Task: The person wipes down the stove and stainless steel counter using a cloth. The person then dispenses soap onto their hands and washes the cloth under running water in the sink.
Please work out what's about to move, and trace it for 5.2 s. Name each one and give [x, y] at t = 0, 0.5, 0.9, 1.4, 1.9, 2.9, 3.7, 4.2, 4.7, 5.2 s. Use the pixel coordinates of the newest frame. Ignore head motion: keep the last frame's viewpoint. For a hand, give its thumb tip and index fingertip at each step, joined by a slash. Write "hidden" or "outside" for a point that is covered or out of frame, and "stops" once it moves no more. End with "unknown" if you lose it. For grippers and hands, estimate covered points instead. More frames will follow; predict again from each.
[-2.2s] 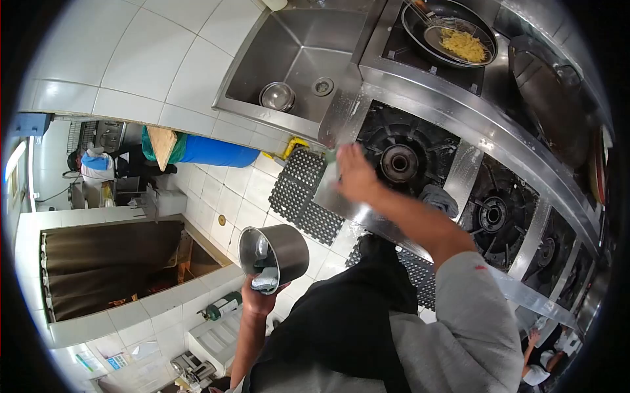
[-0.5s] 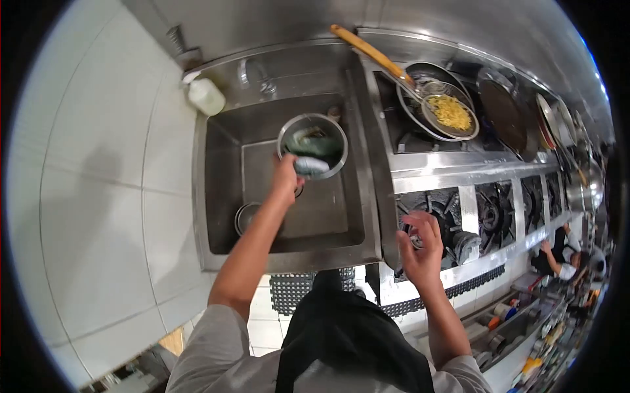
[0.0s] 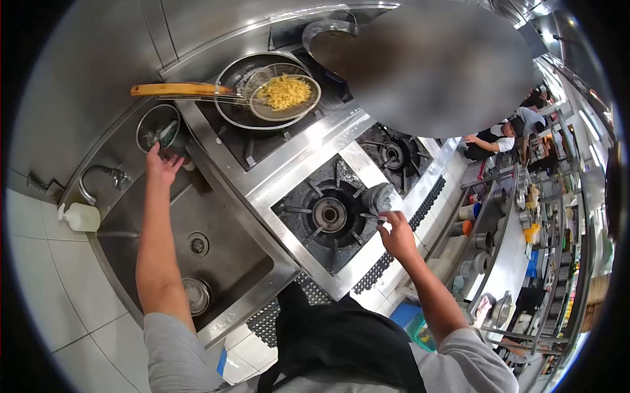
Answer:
small steel pot: [159, 129] [176, 126] [176, 126] hidden hidden hidden hidden hidden hidden hidden
gray cloth: [380, 199] [380, 198] [438, 197] [477, 160] [491, 135] [445, 57] [441, 50] [430, 61] [409, 44] [447, 58]
left hand: [158, 141]/[164, 146] [267, 233]/[271, 207] [441, 192]/[432, 183] [495, 158]/[492, 156] [489, 123]/[484, 124] [469, 159]/[466, 166] [470, 167]/[465, 172] [469, 183]/[466, 187] unknown
right hand: [380, 228]/[383, 216] [390, 197]/[391, 201] [460, 190]/[456, 190] [479, 150]/[475, 155] [498, 129]/[493, 123] [449, 53]/[449, 59] [446, 51]/[444, 48] [438, 64]/[435, 57] [411, 45]/[408, 38] [448, 55]/[452, 55]

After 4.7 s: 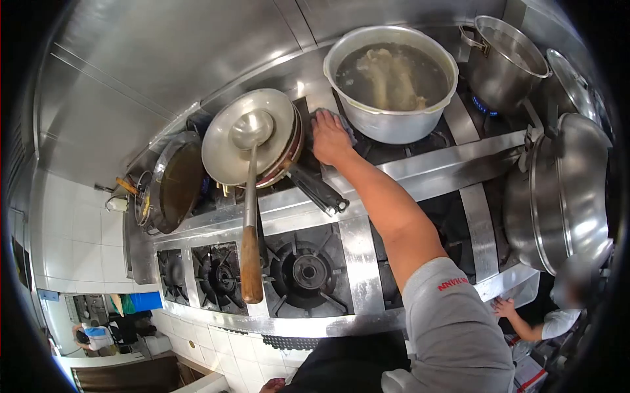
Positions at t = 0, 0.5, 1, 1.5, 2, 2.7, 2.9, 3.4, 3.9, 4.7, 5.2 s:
gray cloth: [340, 128] [486, 156] [347, 204] [479, 191] [452, 308] [493, 259] [482, 218] [442, 186] [348, 214] [251, 316] [421, 242]
right hand: [317, 137]/[316, 120] [481, 151]/[500, 150] [348, 190]/[351, 195] [445, 204]/[468, 186] [425, 319]/[434, 311] [487, 265]/[488, 258] [480, 223]/[479, 215] [424, 199]/[428, 194] [335, 232]/[337, 213] [244, 327]/[241, 322] [437, 233]/[433, 226]

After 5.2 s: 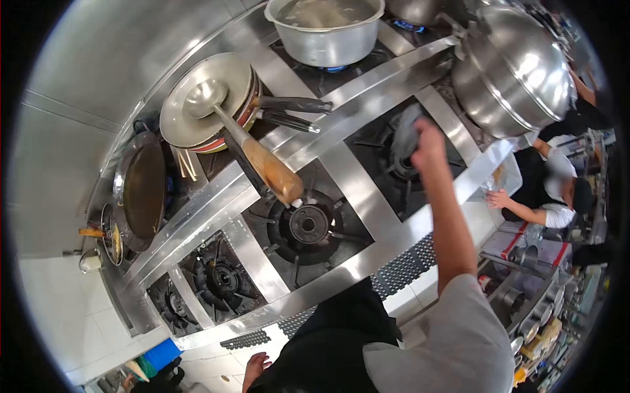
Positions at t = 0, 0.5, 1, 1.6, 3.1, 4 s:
gray cloth: [406, 136] hidden hidden [212, 186] [193, 227] [223, 225]
left hand: [263, 355]/[264, 354] [275, 374]/[275, 373] [247, 354]/[251, 353] [279, 378]/[276, 372] [267, 383]/[265, 377] [268, 374]/[268, 369]
right hand: [417, 121]/[409, 118] [308, 116]/[338, 122] [283, 175]/[289, 162] [222, 208]/[208, 190] [184, 227]/[196, 220] [218, 225]/[220, 222]

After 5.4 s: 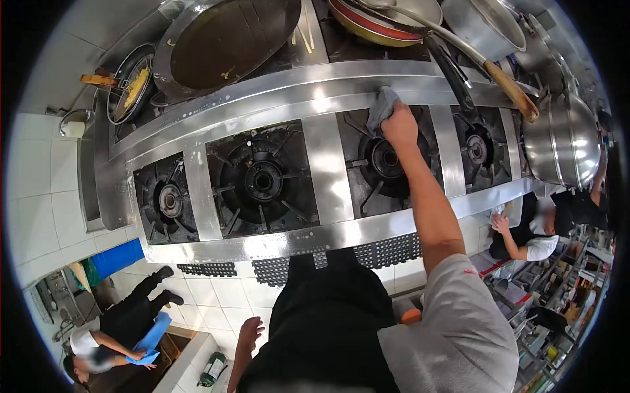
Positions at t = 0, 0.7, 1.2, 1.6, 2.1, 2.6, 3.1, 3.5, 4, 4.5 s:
gray cloth: [382, 108] [321, 203] [342, 234] [467, 215] [361, 237] [169, 276] [334, 215] [204, 245] [183, 178] [196, 252]
left hand: [256, 320]/[258, 317] [254, 306]/[255, 305] [257, 315]/[258, 313] [255, 305]/[255, 301] [222, 317]/[225, 314] [192, 333]/[197, 330] [178, 313]/[182, 310] [174, 317]/[178, 315] [181, 335]/[184, 333] [186, 332]/[191, 330]
right hand: [388, 112]/[396, 106] [331, 201]/[322, 186] [351, 251]/[346, 241] [481, 205]/[475, 204] [355, 220]/[346, 221] [175, 263]/[172, 267] [334, 224]/[360, 214] [200, 269]/[207, 249] [177, 164]/[179, 148] [204, 265]/[191, 251]

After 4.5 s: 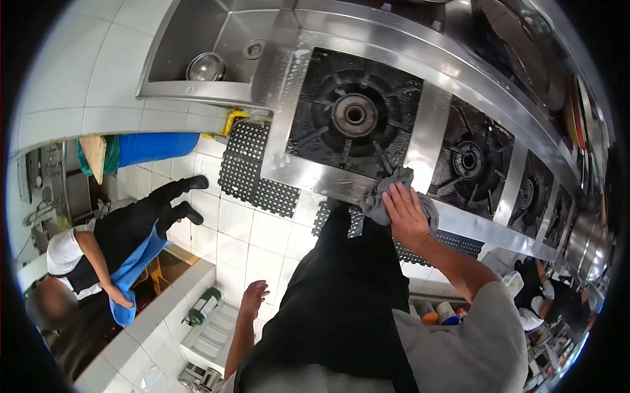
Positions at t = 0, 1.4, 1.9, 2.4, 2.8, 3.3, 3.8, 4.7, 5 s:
gray cloth: [392, 198] [508, 124] [487, 111] [484, 105] [507, 135] [445, 77] [543, 121] [438, 55] [468, 49]
left hand: [262, 285]/[264, 282] [290, 271]/[289, 267] [304, 269]/[300, 264] [292, 284]/[294, 272] [266, 233]/[268, 232] [252, 270]/[253, 265] [270, 255]/[273, 253] [263, 258]/[265, 257] [267, 265]/[267, 262]
right hand: [392, 218]/[386, 195] [501, 134]/[504, 125] [473, 101]/[472, 92] [495, 122]/[496, 109] [519, 124]/[525, 126] [429, 81]/[433, 73] [543, 115]/[551, 117] [454, 16]/[459, 7] [462, 55]/[463, 43]

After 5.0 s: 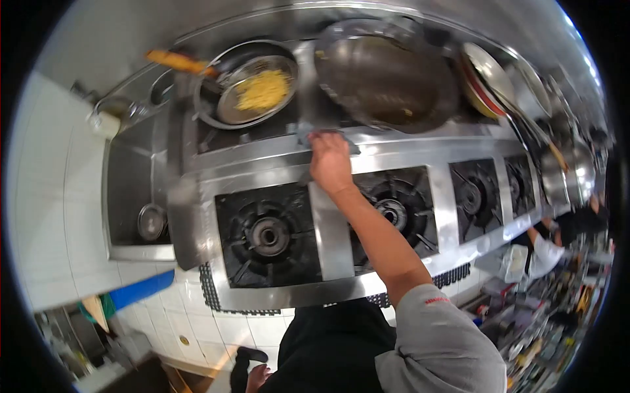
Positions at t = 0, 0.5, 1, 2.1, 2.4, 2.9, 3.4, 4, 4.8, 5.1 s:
gray cloth: [323, 138] [449, 133] [449, 139] [189, 191] [194, 173] [294, 174] [199, 208] [212, 266] [211, 282] [205, 252]
left hand: [263, 365]/[264, 362] [257, 343]/[257, 341] [261, 346]/[259, 342] [265, 365]/[269, 364] [260, 365]/[264, 364] [252, 360]/[257, 359] [244, 362]/[248, 360] [210, 352]/[218, 343] outside outside
right hand: [320, 148]/[316, 136] [461, 132]/[460, 125] [464, 134]/[463, 128] [185, 165]/[184, 147] [184, 146]/[185, 133] [307, 174]/[313, 162] [200, 195]/[205, 182] [218, 277]/[219, 273] [212, 280]/[207, 275] [197, 238]/[202, 228]

